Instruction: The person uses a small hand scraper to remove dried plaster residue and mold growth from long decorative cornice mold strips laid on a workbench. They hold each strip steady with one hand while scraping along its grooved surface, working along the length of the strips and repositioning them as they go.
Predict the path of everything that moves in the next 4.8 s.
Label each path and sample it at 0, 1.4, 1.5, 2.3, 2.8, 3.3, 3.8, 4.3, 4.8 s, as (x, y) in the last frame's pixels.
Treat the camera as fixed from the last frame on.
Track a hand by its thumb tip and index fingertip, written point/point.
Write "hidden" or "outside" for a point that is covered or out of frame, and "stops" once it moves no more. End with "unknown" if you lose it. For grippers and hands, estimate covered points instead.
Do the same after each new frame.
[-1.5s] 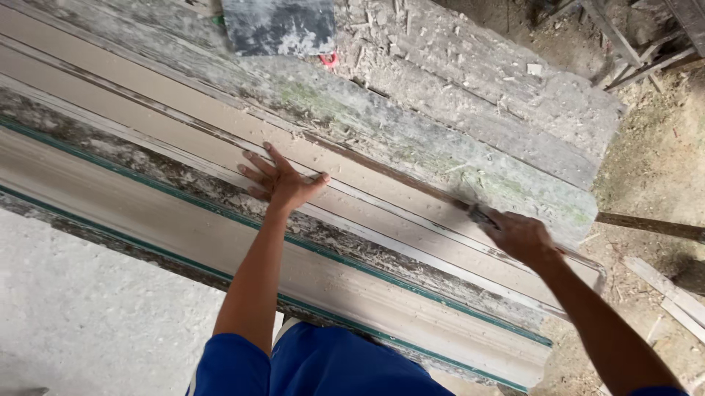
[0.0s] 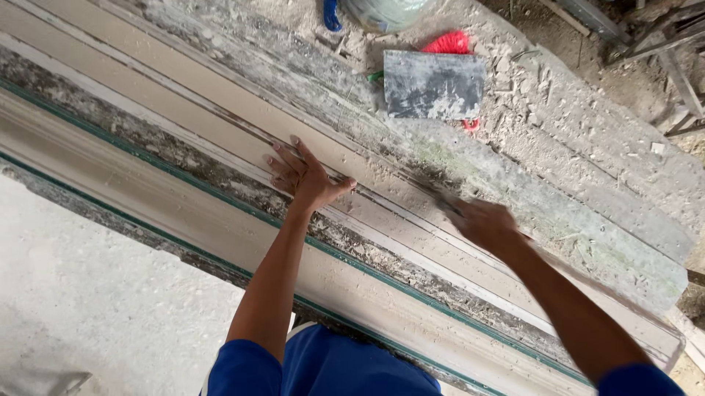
small hand scraper: (449, 205) (333, 137) (345, 145) (375, 162) (351, 147) (348, 134) (283, 88) (502, 225) (311, 133)
long brown-edged double-channel plaster mold: (331, 187) (289, 152) (281, 148) (271, 145) (264, 140) (254, 136) (259, 133) (307, 168) (260, 142)
left hand: (352, 184)/(294, 142) (353, 179)/(301, 139) (322, 160)/(268, 125) (269, 137)/(201, 97) (270, 138)/(201, 99) (271, 139)/(204, 101) (268, 137)/(202, 99) (258, 141)/(192, 103) (264, 140)/(198, 102)
right hand: (457, 209)/(431, 192) (349, 153)/(334, 143) (350, 158)/(350, 147) (357, 162)/(366, 142) (333, 145)/(342, 129) (339, 139)/(343, 129) (290, 100)/(296, 100) (494, 236)/(496, 223) (316, 143)/(320, 129)

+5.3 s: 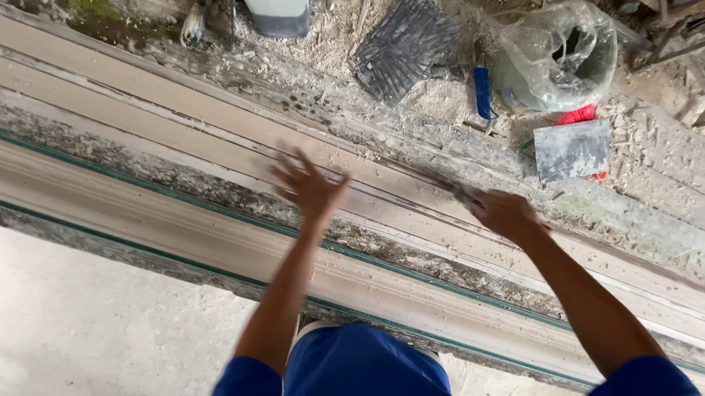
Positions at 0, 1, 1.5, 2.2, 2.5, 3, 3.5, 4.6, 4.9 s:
small hand scraper: (468, 198) (319, 134) (354, 152) (304, 132) (338, 141) (391, 157) (287, 122) (312, 126) (325, 125)
long brown-edged double-channel plaster mold: (352, 189) (345, 182) (334, 179) (310, 175) (315, 173) (320, 175) (322, 180) (320, 183) (312, 181)
left hand: (352, 172)/(292, 152) (318, 167)/(249, 135) (326, 166)/(262, 138) (258, 148)/(191, 113) (257, 148)/(188, 114) (256, 149)/(187, 116) (253, 147)/(186, 112) (243, 156)/(174, 119) (246, 155)/(176, 119)
right hand: (455, 202)/(448, 180) (327, 143)/(330, 133) (356, 160)/(355, 140) (306, 139)/(308, 124) (330, 146)/(336, 132) (384, 162)/(390, 155) (304, 130)/(305, 130) (324, 134)/(307, 122) (336, 134)/(318, 124)

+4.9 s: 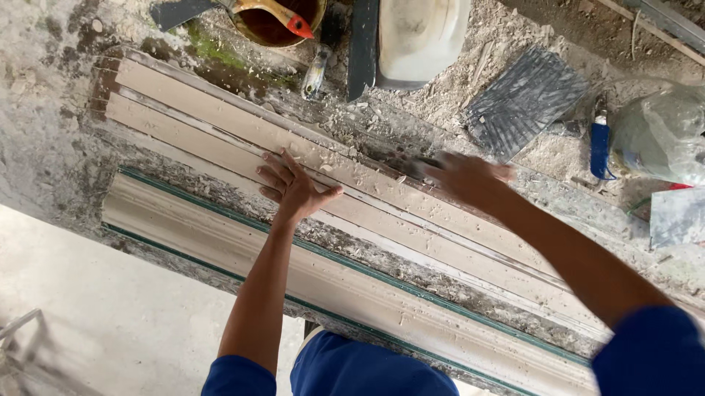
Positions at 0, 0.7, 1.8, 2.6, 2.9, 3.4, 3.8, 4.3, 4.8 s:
small hand scraper: (424, 167) (343, 124) (396, 166) (343, 133) (359, 143) (291, 95) (262, 89) (221, 73) (337, 133)
long brown-edged double-channel plaster mold: (408, 223) (410, 227) (393, 214) (377, 204) (382, 206) (371, 198) (352, 186) (332, 181) (372, 204)
left hand: (341, 191)/(279, 153) (350, 187)/(290, 152) (265, 132)/(233, 97) (243, 142)/(183, 100) (244, 140)/(182, 98) (245, 139)/(184, 98) (247, 135)/(188, 95) (245, 135)/(182, 96) (248, 132)/(221, 78)
right hand: (436, 177)/(417, 166) (360, 151)/(349, 134) (392, 174)/(396, 161) (344, 136)/(349, 135) (358, 149)/(360, 140) (295, 108)/(301, 105) (271, 98)/(255, 87) (235, 76)/(236, 73) (351, 152)/(340, 125)

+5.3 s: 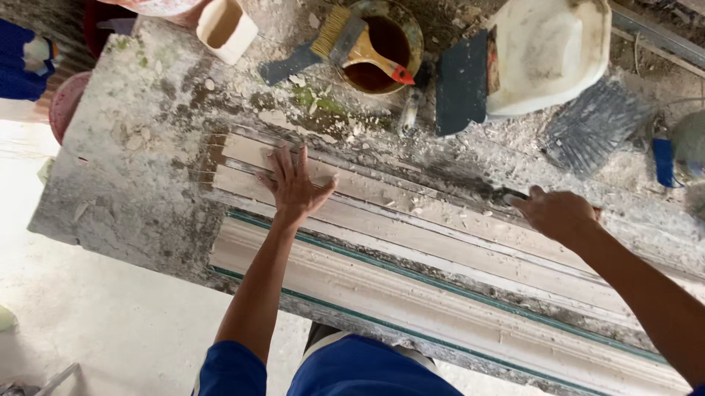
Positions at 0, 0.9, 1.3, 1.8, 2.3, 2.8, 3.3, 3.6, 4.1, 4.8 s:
small hand scraper: (509, 197) (312, 116) (224, 80) (312, 109) (314, 150) (316, 189) (492, 204) (320, 138) (376, 162) (247, 120)
long brown-edged double-channel plaster mold: (463, 239) (247, 167) (247, 167) (247, 167) (247, 167) (247, 167) (433, 236) (431, 227) (419, 232) (396, 219)
left hand: (336, 181)/(303, 143) (306, 178)/(279, 137) (243, 184)/(236, 163) (183, 259)/(194, 266) (173, 275)/(179, 271) (210, 196)/(208, 183) (234, 173)/(209, 154) (234, 171)/(210, 159) (237, 173)/(218, 167) (235, 168)/(221, 166)
right hand: (531, 212)/(513, 200) (311, 126)/(313, 116) (236, 94)/(237, 80) (287, 116)/(294, 95) unknown

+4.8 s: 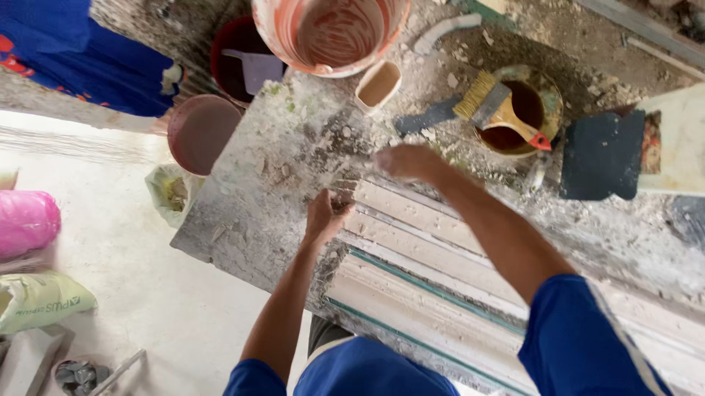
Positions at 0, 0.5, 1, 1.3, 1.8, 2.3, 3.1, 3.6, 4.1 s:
small hand scraper: (371, 163) (476, 191) (510, 236) (618, 286) (585, 277) (590, 274) (547, 246) (519, 229) (477, 204)
long brown-edged double-channel plaster mold: (512, 275) (535, 273) (555, 295) (551, 294) (556, 296) (559, 297) (555, 288) (561, 282) (549, 277)
left hand: (353, 205)/(338, 201) (364, 187)/(347, 178) (353, 197)/(336, 192) (347, 202)/(327, 199) (381, 204)/(357, 173) (442, 241)/(420, 184) (416, 224)/(382, 170) (411, 219)/(376, 161) (402, 209)/(364, 150)
right hand: (385, 164)/(380, 160) (487, 203)/(479, 190) (519, 254)/(516, 237) (614, 295)/(607, 277) (589, 286)/(578, 260) (595, 282)/(577, 256) (551, 254)/(531, 233) (532, 235)/(514, 216) (489, 213)/(476, 195)

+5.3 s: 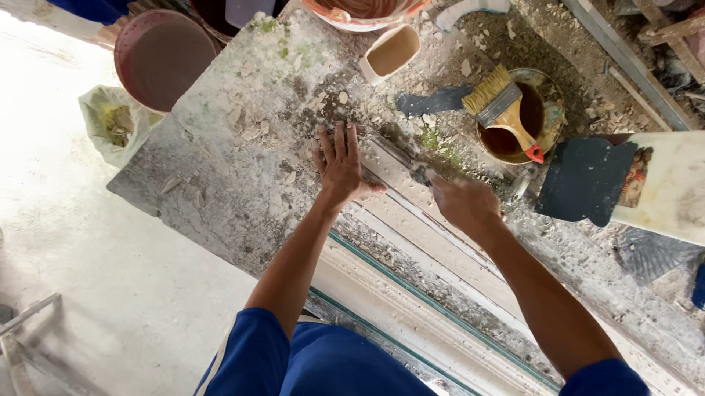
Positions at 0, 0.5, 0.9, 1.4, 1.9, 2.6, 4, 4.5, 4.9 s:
small hand scraper: (424, 175) (399, 152) (480, 221) (488, 250) (518, 387) (331, 365) outside outside outside
long brown-edged double-channel plaster mold: (490, 273) (483, 277) (493, 274) (509, 303) (534, 337) (531, 232) stops
left hand: (386, 195)/(347, 124) (385, 196)/(346, 127) (383, 197)/(344, 131) (372, 206)/(342, 140) (357, 207)/(329, 146) (272, 239)/(259, 238) outside outside outside
right hand: (430, 181)/(423, 162) (405, 161)/(400, 147) (476, 222)/(474, 207) (492, 252)/(483, 242) (508, 389)/outside (319, 371)/(315, 368) outside outside outside

